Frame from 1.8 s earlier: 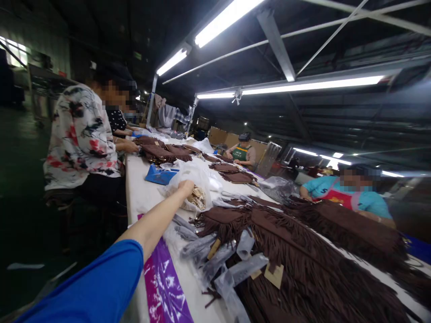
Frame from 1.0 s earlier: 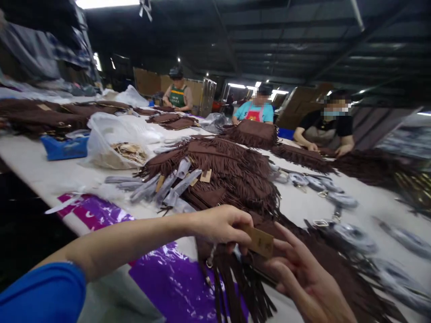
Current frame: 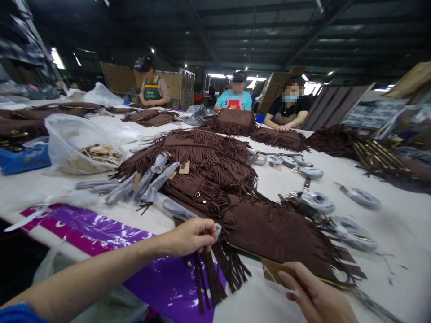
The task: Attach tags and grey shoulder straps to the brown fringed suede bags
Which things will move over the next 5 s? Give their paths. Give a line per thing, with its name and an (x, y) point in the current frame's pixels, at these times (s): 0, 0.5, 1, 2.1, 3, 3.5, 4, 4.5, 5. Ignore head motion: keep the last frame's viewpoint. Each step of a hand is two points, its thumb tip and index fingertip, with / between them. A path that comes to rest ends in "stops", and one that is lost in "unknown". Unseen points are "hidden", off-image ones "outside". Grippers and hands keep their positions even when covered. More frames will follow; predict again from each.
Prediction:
brown cardboard hang tag: (256, 239) (277, 253) (262, 272) (245, 269) hidden hidden hidden hidden hidden
brown fringed suede bag: (276, 237) (270, 230) (270, 230) (268, 232) (269, 238) (271, 241) (268, 235) (264, 234) (262, 233)
plastic-wrapped wrist strap: (181, 212) (182, 215) (182, 215) (165, 215) (155, 226) (158, 222) (153, 223) stops
left hand: (213, 244)/(213, 245) (249, 264)/(258, 268) (225, 270)/(213, 277) (206, 232)/(209, 231) (201, 228)/(217, 224) (206, 227)/(203, 232) (199, 227)/(201, 231) stops

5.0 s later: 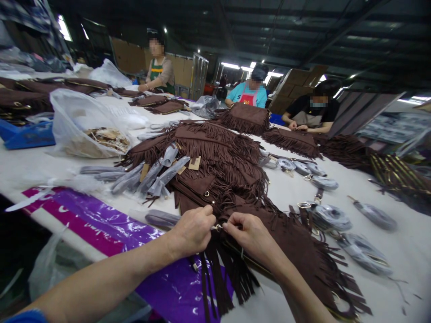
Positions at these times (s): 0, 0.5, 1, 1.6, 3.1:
brown fringed suede bag: (286, 251) (287, 250) (281, 249) (275, 247) (281, 248)
plastic-wrapped wrist strap: (162, 219) (162, 219) (163, 222) (143, 228) (136, 234)
left hand: (206, 231)/(208, 233) (208, 231)/(208, 231) (208, 237)/(210, 238) (207, 233)/(215, 238) (217, 215)/(214, 219)
right hand: (227, 224)/(232, 236) (223, 223)/(226, 233) (221, 236)/(216, 242) (221, 239)/(215, 247) (226, 241)/(225, 240)

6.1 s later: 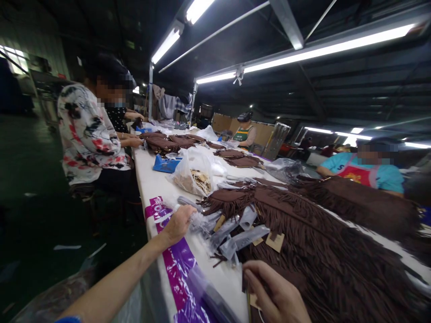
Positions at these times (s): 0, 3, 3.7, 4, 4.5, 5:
left hand: (188, 219)/(196, 215) outside outside outside outside outside

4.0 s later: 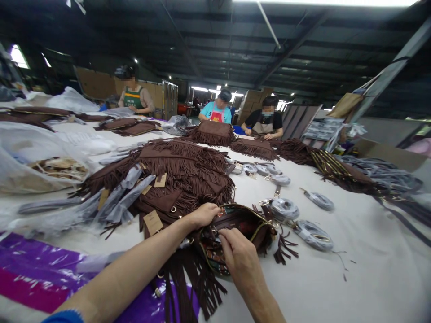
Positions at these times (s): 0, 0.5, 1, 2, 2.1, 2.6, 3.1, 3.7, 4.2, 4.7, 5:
brown fringed suede bag: (234, 235) (236, 237) (236, 237) (236, 234) (234, 235) (248, 240) (242, 243) (252, 249) (255, 250) stops
coiled grey shoulder strap: (285, 207) (285, 207) (285, 207) (285, 207) (285, 207) (283, 206) (244, 189) (211, 218) (215, 222) stops
left hand: (221, 211)/(218, 217) (220, 210)/(218, 216) (218, 209)/(217, 216) (220, 209)/(218, 216) (221, 210)/(218, 218) (275, 196)/(270, 196) (245, 176)/(245, 180) (205, 207)/(204, 216) (207, 221)/(207, 228) (205, 238)/(208, 245) (198, 230)/(205, 236)
right hand: (223, 235)/(216, 237) (227, 245)/(223, 251) (212, 230)/(214, 234) (217, 231)/(213, 238) (221, 230)/(217, 238) (214, 240)/(211, 234) (220, 238)/(220, 245) (225, 233)/(220, 239) (217, 231)/(216, 240) (217, 233)/(214, 240) (220, 237)/(219, 247)

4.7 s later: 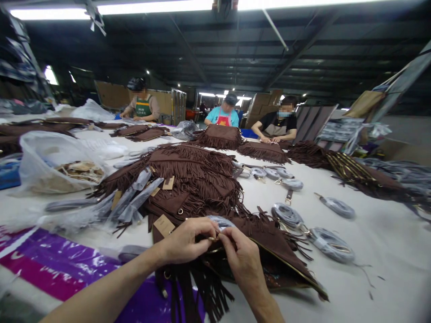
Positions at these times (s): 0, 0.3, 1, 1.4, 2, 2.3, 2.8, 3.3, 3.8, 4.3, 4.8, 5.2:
brown fringed suede bag: (264, 257) (264, 258) (260, 254) (263, 254) (264, 261) (264, 261) (264, 261) (264, 261) (264, 261) (264, 261) (264, 261) (255, 264)
coiled grey shoulder strap: (221, 223) (221, 225) (220, 223) (220, 223) (221, 233) (225, 237) (220, 234) (220, 234) (219, 234) (219, 234) (224, 240) (220, 243)
left hand: (211, 240)/(214, 247) (205, 232)/(211, 238) (213, 238)/(219, 247) (211, 226)/(209, 230) (232, 267)/(229, 277) (232, 261)/(232, 271) (228, 255)/(228, 264) (227, 251)/(226, 250) (222, 251)/(222, 256) (222, 252)/(222, 257) (219, 248)/(221, 252) (205, 269)/(211, 272)
right hand: (224, 236)/(220, 243) (226, 240)/(226, 251) (221, 240)/(216, 248) (228, 236)/(228, 242) (245, 229)/(236, 233) (263, 229)/(251, 228) (238, 236)/(235, 241) (233, 243)/(229, 246) (229, 247)/(226, 250) (228, 249)/(223, 253) (232, 235)/(226, 232) (229, 241)/(223, 230)

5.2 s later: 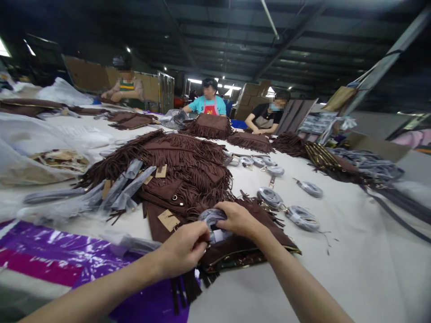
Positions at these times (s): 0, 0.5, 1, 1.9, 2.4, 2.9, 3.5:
brown fringed suede bag: (242, 238) (243, 233) (232, 222) (229, 225) (222, 219) (221, 223) (221, 226)
coiled grey shoulder strap: (213, 222) (274, 303) hidden hidden hidden hidden hidden
plastic-wrapped wrist strap: (139, 244) (139, 244) (139, 244) (139, 233) (144, 219) stops
left hand: (201, 244)/(206, 246) (212, 235)/(217, 240) (215, 243)/(216, 247) (177, 233)/(179, 241) (205, 252)/(221, 252) (262, 285)/(281, 279) (283, 282)/(284, 290)
right hand: (221, 220)/(215, 211) (277, 282)/(280, 305) (247, 231)/(245, 225) (288, 244)/(272, 224) (274, 259)/(274, 260) (286, 273)/(284, 282) (295, 299)/(300, 313)

